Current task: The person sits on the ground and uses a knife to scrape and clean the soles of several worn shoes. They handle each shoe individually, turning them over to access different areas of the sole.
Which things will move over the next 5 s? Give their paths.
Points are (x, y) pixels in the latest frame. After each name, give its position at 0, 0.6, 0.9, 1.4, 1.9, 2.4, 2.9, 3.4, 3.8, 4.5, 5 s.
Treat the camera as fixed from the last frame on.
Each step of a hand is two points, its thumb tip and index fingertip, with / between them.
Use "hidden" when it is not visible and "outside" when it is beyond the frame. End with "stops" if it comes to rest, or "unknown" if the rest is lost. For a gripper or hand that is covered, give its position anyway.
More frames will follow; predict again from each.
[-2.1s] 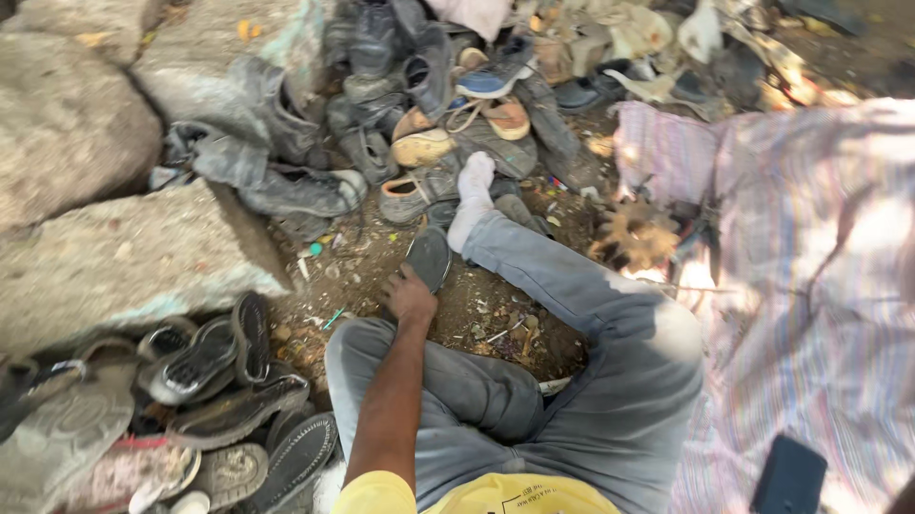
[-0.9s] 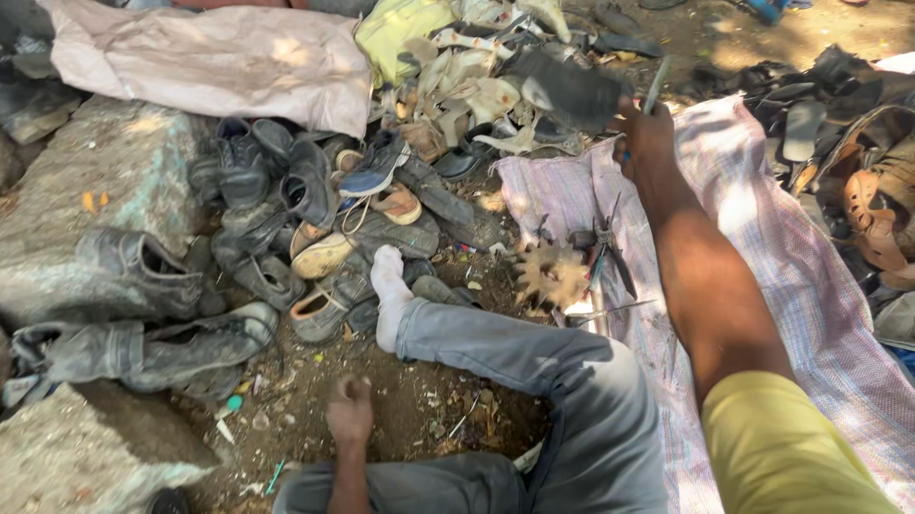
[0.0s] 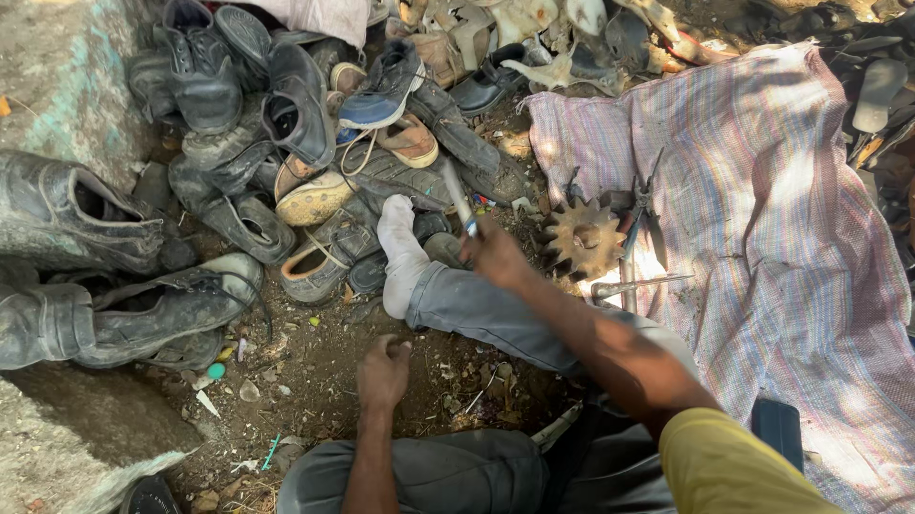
knife with blue handle: (465, 214) (461, 193) (454, 176) (411, 355) (446, 385) (445, 390) (430, 384) (430, 395) (431, 390) (497, 321) (500, 329)
dark loafer with tan insole: (400, 177) (400, 177) (403, 181) (333, 311) (346, 346) (355, 342) (339, 354) (342, 351) (271, 340) (263, 361) (263, 361)
black strapped sandal: (445, 251) (445, 251) (445, 251) (445, 251) (445, 251) (445, 251) (445, 251) (445, 251) (445, 251) (441, 248) (410, 218)
left hand: (406, 345)/(395, 337) (409, 348)/(397, 342) (408, 347)/(395, 342) (348, 329)/(348, 324) (354, 372)/(329, 369) (373, 366)/(363, 368) (349, 354)/(339, 369) (352, 349)/(336, 361) (305, 366)/(280, 363) (449, 247)/(452, 242) (402, 287)/(401, 260)
right hand: (468, 242)/(468, 235) (439, 213)/(462, 204) (423, 202)/(460, 182) (386, 347)/(398, 343) (425, 409)/(430, 387) (430, 413)/(433, 391) (434, 393)/(429, 385) (434, 405)/(431, 392) (434, 404)/(431, 392) (495, 336)/(490, 322) (499, 337)/(494, 325)

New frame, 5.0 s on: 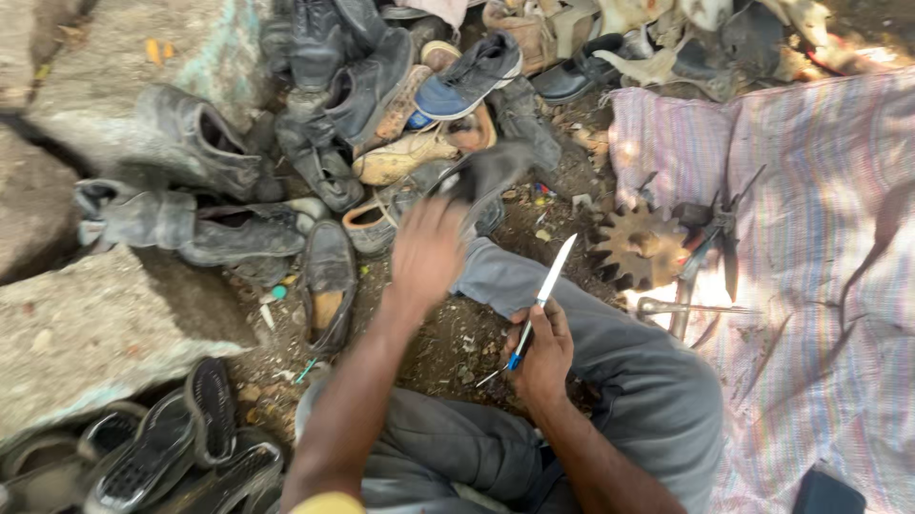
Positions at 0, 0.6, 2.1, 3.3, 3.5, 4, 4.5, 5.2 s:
knife with blue handle: (540, 303) (521, 316) (485, 335) (454, 309) (459, 358) (475, 333) (439, 291) (451, 312)
black strapped sandal: (479, 178) (408, 308) (412, 331) (423, 331) (426, 337) (425, 328) stops
left hand: (455, 239)/(459, 213) (440, 319)/(398, 293) (441, 317)/(433, 306) (441, 305)/(434, 296) (438, 298)/(432, 290) (439, 297)/(422, 293) (421, 293)/(413, 296) (420, 297)/(412, 300)
right hand: (538, 310)/(536, 298) (517, 327)/(515, 318) (487, 344)/(487, 330) (460, 324)/(468, 330) (463, 359)/(470, 360) (484, 343)/(481, 333) (452, 314)/(446, 292) (468, 339)/(456, 306)

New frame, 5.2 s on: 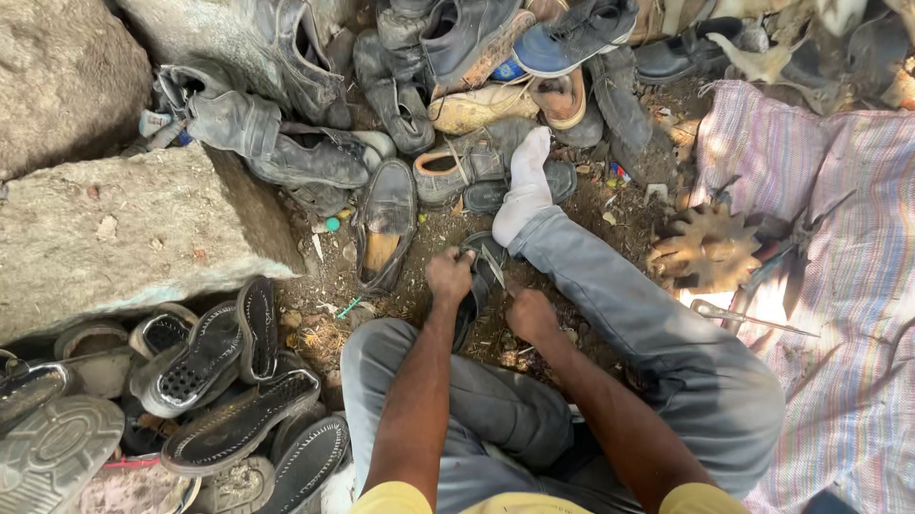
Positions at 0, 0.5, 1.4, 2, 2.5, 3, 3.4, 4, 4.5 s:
knife with blue handle: (500, 278) (498, 298) (495, 338) (491, 333) (473, 253) (468, 260) (473, 300) (458, 301) (493, 303)
left hand: (471, 258)/(460, 260) (457, 249)/(456, 250) (457, 240)/(454, 241) (423, 226)/(429, 234) (430, 220)/(427, 223) (429, 215)/(427, 221) (421, 216)/(423, 220) (410, 216)/(412, 222) (371, 200)/(379, 199)
right hand: (512, 308)/(506, 273) (507, 313)/(501, 293) (506, 362)/(497, 331) (509, 370)/(502, 353) (477, 267)/(475, 250) (472, 281)/(467, 257) (473, 305)/(470, 292) (466, 325)/(457, 296) (489, 329)/(492, 316)

